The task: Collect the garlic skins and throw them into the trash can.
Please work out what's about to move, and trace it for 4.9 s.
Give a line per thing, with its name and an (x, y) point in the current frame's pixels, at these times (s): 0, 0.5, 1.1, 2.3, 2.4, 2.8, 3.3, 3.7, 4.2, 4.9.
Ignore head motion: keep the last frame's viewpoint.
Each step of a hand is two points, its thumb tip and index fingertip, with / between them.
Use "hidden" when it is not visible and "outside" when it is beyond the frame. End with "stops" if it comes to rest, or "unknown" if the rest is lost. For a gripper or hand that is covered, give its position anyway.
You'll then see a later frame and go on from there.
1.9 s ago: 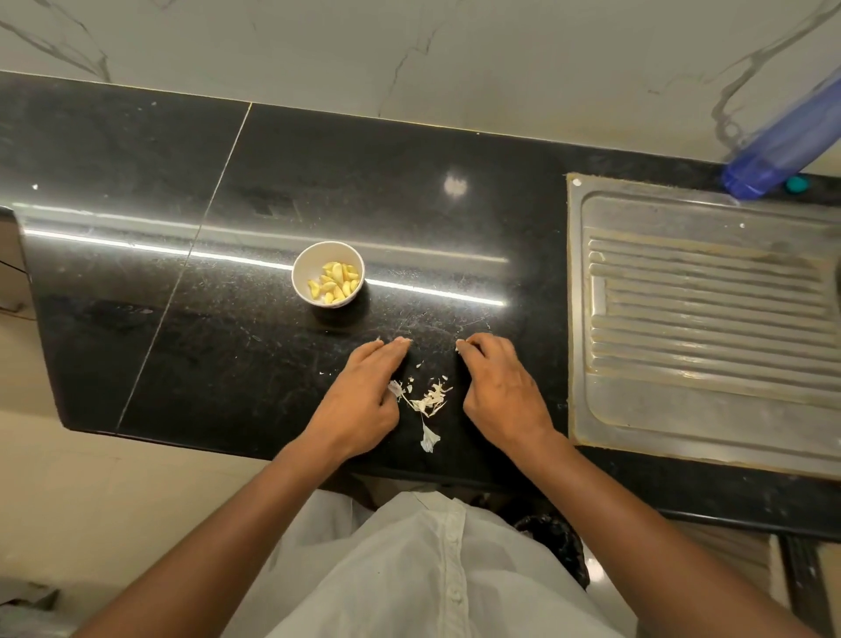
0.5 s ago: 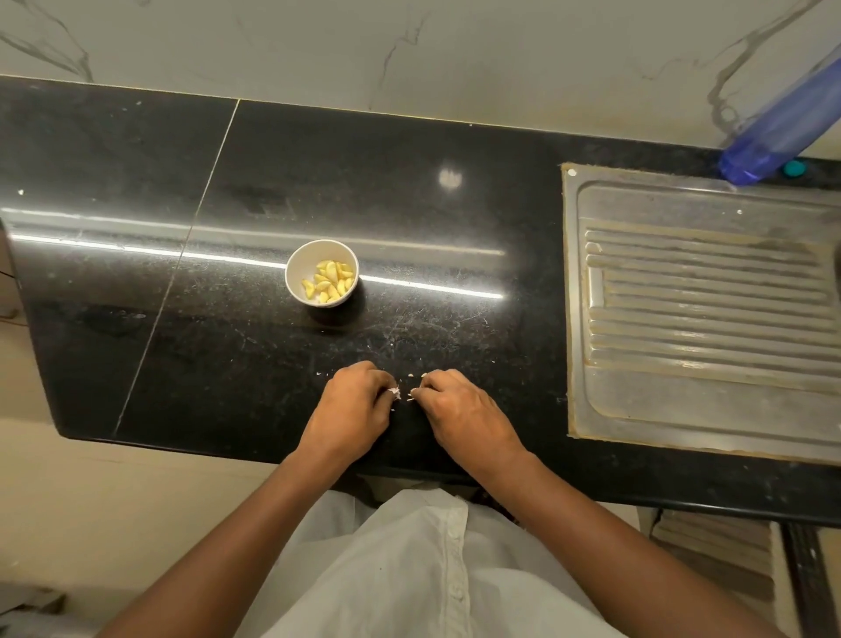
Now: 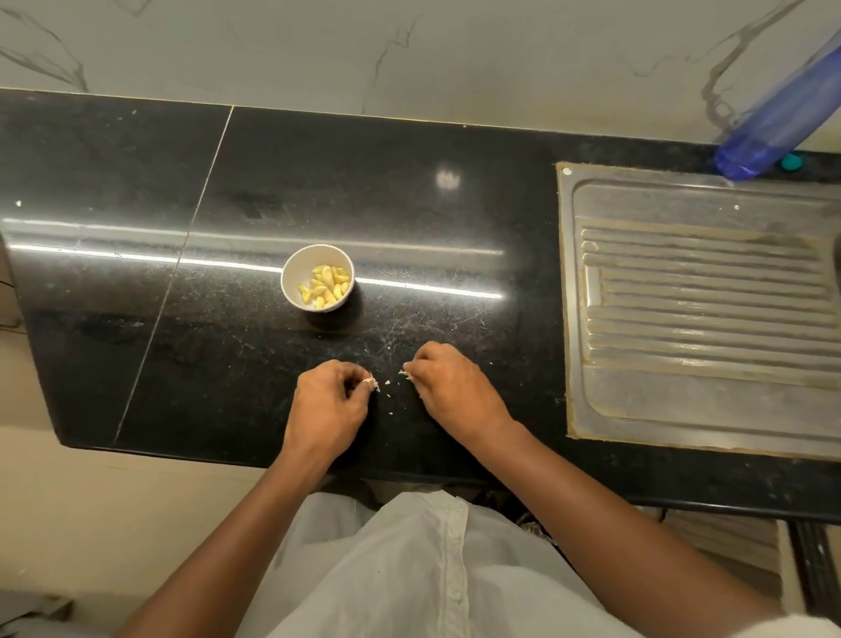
pile of papery garlic skins: (402, 376) (436, 411) (466, 393) (633, 595) (612, 580) (564, 555) (556, 555) (557, 555) (564, 560) hidden
left hand: (367, 377)/(368, 375) (384, 379)/(383, 372) (391, 388)/(393, 386) (622, 575)/(624, 579) (601, 567)/(606, 569) (552, 544)/(557, 549) (554, 541)/(551, 548) (559, 546)/(562, 545) (568, 552)/(564, 553) (661, 591)/(665, 600)
right hand: (410, 369)/(407, 363) (457, 432)/(437, 403) (472, 390)/(468, 375) (639, 614)/(649, 610) (615, 596)/(625, 594) (574, 570)/(565, 564) (563, 565)/(553, 567) (562, 571)/(559, 564) (567, 574)/(565, 566) (664, 621)/(671, 610)

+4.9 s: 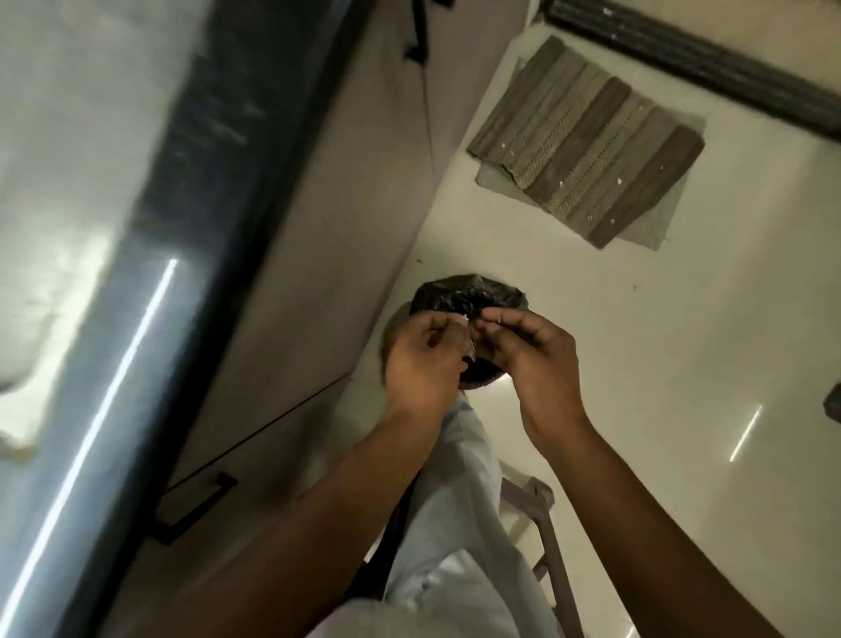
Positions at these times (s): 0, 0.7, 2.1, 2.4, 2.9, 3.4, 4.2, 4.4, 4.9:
small garlic skin scraps with thin stalk: outside outside outside outside outside outside outside outside (305, 354)
left hand: (456, 319)/(465, 322) outside outside outside outside outside outside outside (163, 395)/(184, 403)
right hand: (492, 332)/(485, 315) outside outside outside outside outside outside outside (309, 378)/(288, 351)

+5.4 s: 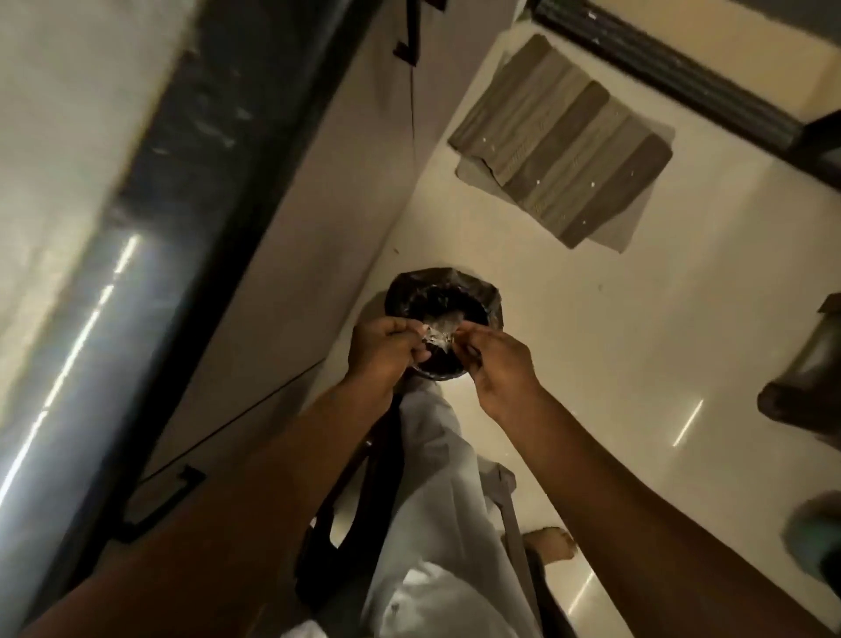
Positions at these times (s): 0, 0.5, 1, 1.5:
left hand: (419, 340)/(423, 337) (430, 337)/(437, 329) (442, 322)/(439, 318) (437, 321)/(440, 315)

